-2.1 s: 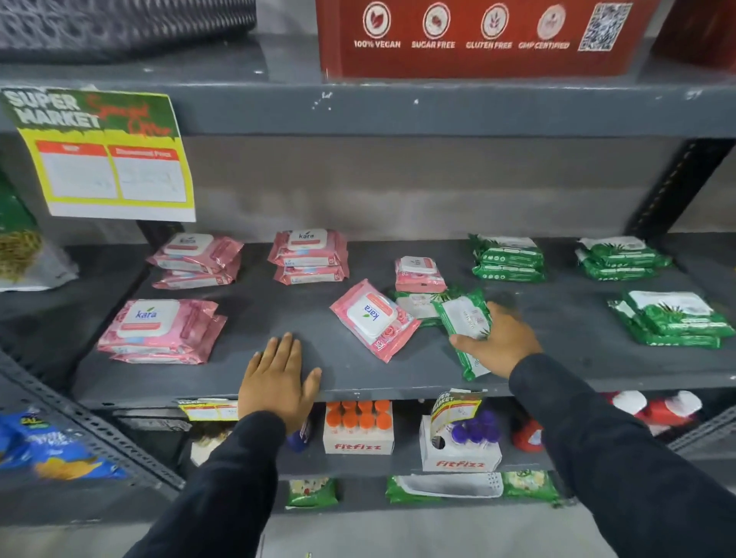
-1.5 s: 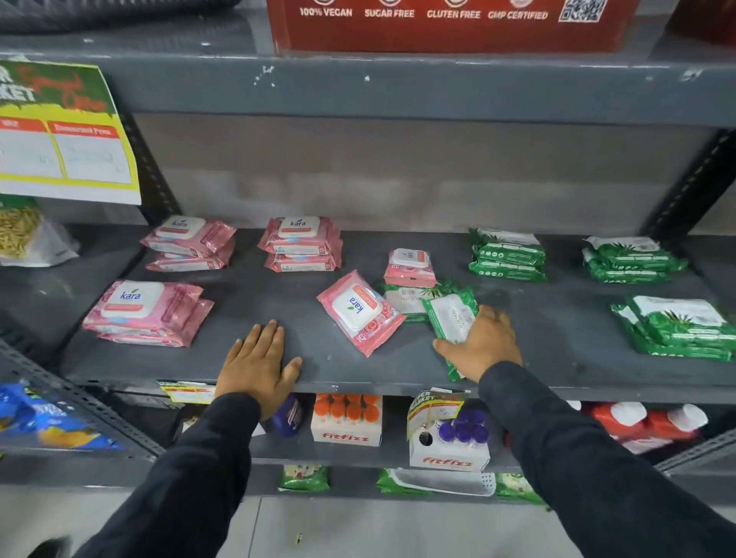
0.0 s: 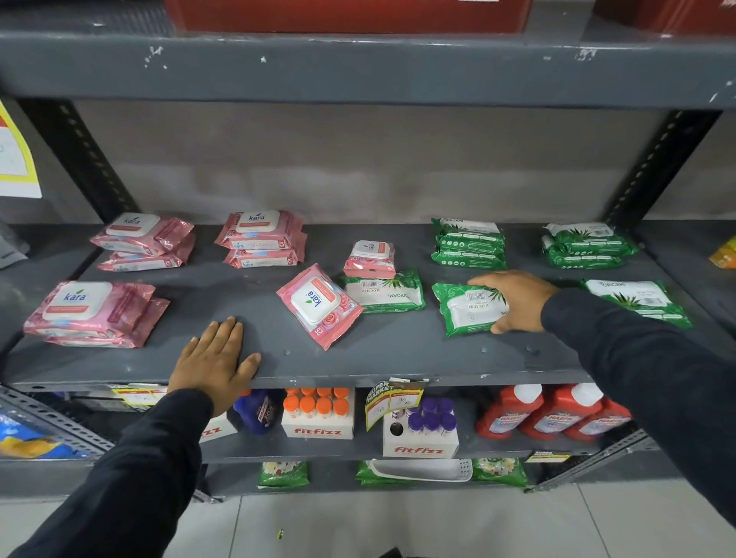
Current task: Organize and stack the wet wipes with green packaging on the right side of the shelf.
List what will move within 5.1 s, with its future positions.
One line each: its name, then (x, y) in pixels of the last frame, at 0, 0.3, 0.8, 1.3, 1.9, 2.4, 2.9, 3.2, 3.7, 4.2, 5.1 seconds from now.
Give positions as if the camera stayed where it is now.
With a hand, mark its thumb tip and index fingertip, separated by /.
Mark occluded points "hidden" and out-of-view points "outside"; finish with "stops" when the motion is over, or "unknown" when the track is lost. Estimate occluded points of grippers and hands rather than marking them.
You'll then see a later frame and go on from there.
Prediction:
green wet wipes pack: (476, 307) (482, 304) (482, 294) (477, 296) (478, 316) (479, 317) (469, 327) (479, 319) (476, 316) stops
right hand: (494, 334)/(471, 281) (484, 331)/(479, 273) (463, 296)/(496, 306) (461, 303)/(488, 297) (487, 335)/(479, 277) (464, 285)/(500, 290) (439, 309)/(479, 298) (460, 329)/(481, 300) (512, 323)/(464, 291) (512, 321)/(465, 287) (498, 331)/(466, 279)

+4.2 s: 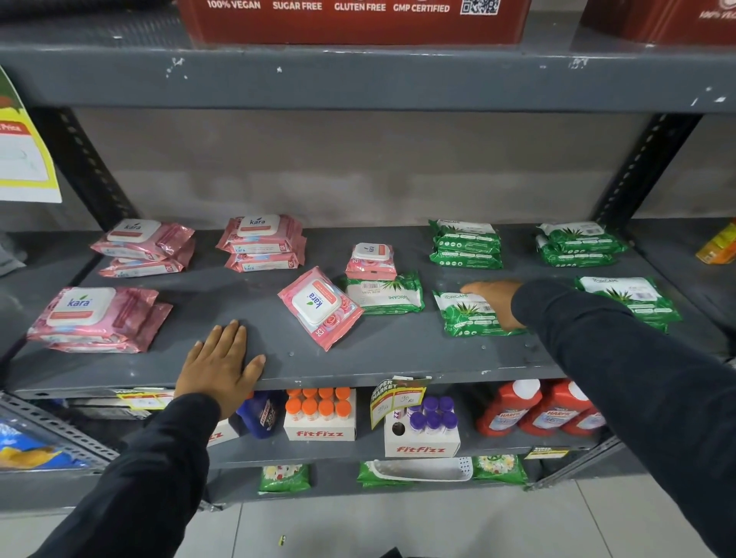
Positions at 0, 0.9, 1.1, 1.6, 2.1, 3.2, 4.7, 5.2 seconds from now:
green wet wipes pack: (384, 296) (384, 296) (384, 296) (382, 295) (385, 295) (482, 299) (486, 294) (480, 295)
right hand: (510, 318)/(464, 287) (498, 328)/(465, 278) (433, 308)/(434, 254) (396, 321)/(404, 275) (397, 321)/(400, 282) (501, 333)/(502, 276) (441, 312)/(508, 309) (499, 319)/(517, 296)

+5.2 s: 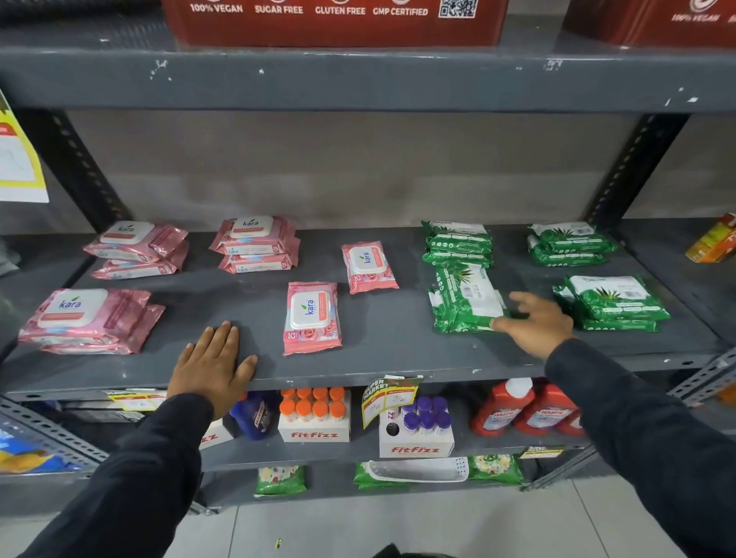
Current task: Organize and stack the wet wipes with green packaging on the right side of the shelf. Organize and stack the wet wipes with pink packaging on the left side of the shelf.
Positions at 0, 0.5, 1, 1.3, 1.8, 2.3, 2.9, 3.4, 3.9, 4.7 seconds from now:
pink Kara wet wipes pack: (312, 316) (312, 316) (312, 316) (312, 316) (312, 316) (312, 316) (307, 316) (263, 323) (226, 326) (192, 324)
left hand: (250, 355)/(230, 324) (250, 355)/(231, 324) (250, 355)/(231, 324) (251, 354)/(231, 325) (250, 357)/(230, 326) (249, 356)/(230, 327) (202, 366)/(175, 337) (189, 373)/(163, 342) stops
right hand: (488, 318)/(507, 295) (455, 318)/(491, 295) (504, 330)/(479, 278) (507, 327)/(485, 276) (511, 327)/(482, 275) (422, 303)/(426, 243) (277, 315)/(327, 299) (263, 336)/(284, 299) (245, 343)/(246, 287) (220, 333)/(260, 298)

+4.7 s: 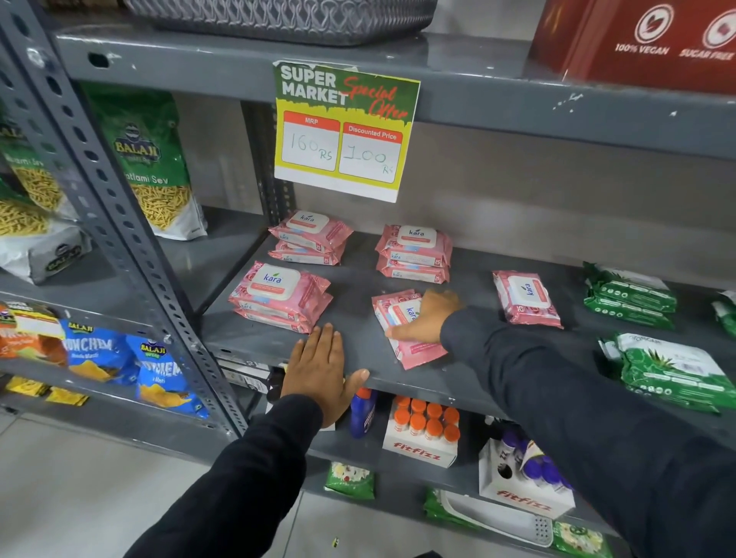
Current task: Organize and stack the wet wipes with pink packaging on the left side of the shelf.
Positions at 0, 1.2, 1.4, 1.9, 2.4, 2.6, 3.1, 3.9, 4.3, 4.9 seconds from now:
pink Kara wet wipes pack: (408, 327) (404, 341) stops
pink Kara wet wipes pack: (527, 298) (520, 292) (523, 296) (416, 293) (397, 310) (394, 310) (399, 321) (414, 314) stops
right hand: (391, 334)/(422, 308) (481, 299)/(525, 296) (499, 313)/(531, 307) (430, 328)/(438, 275) (399, 339)/(406, 279) (417, 329)/(408, 299) (370, 299)/(413, 265) (392, 339)/(436, 312) (422, 339)/(423, 312) (460, 309)/(459, 309)

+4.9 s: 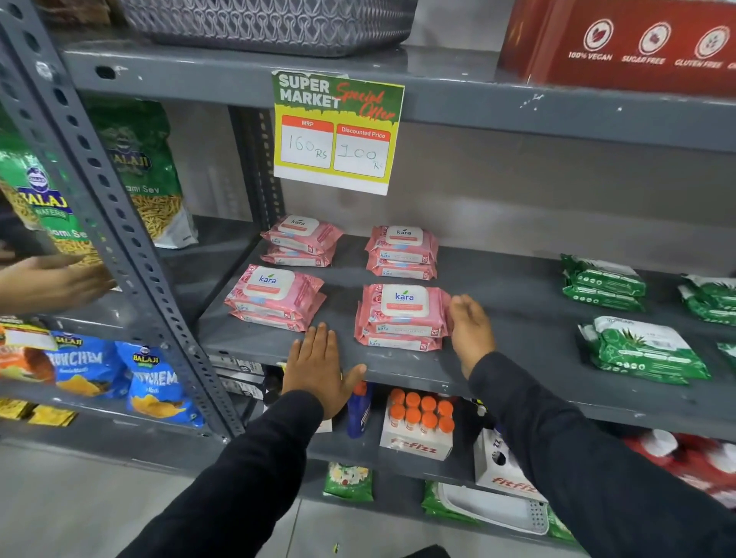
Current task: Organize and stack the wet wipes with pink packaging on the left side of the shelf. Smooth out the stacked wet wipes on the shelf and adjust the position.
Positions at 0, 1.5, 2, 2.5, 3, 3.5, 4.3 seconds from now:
green wet wipes pack: (642, 368) (642, 368) (649, 367) (658, 367) stops
left hand: (361, 362)/(330, 327) (526, 401)/(493, 356) (639, 322)/(602, 334) (558, 358)/(525, 339) (544, 368)/(509, 342) (547, 367)/(512, 340) (445, 288)/(405, 279)
right hand: (449, 300)/(447, 301) outside (706, 341)/(676, 344) (629, 341)/(620, 315) (658, 328)/(652, 299) outside (508, 383)/(502, 384)

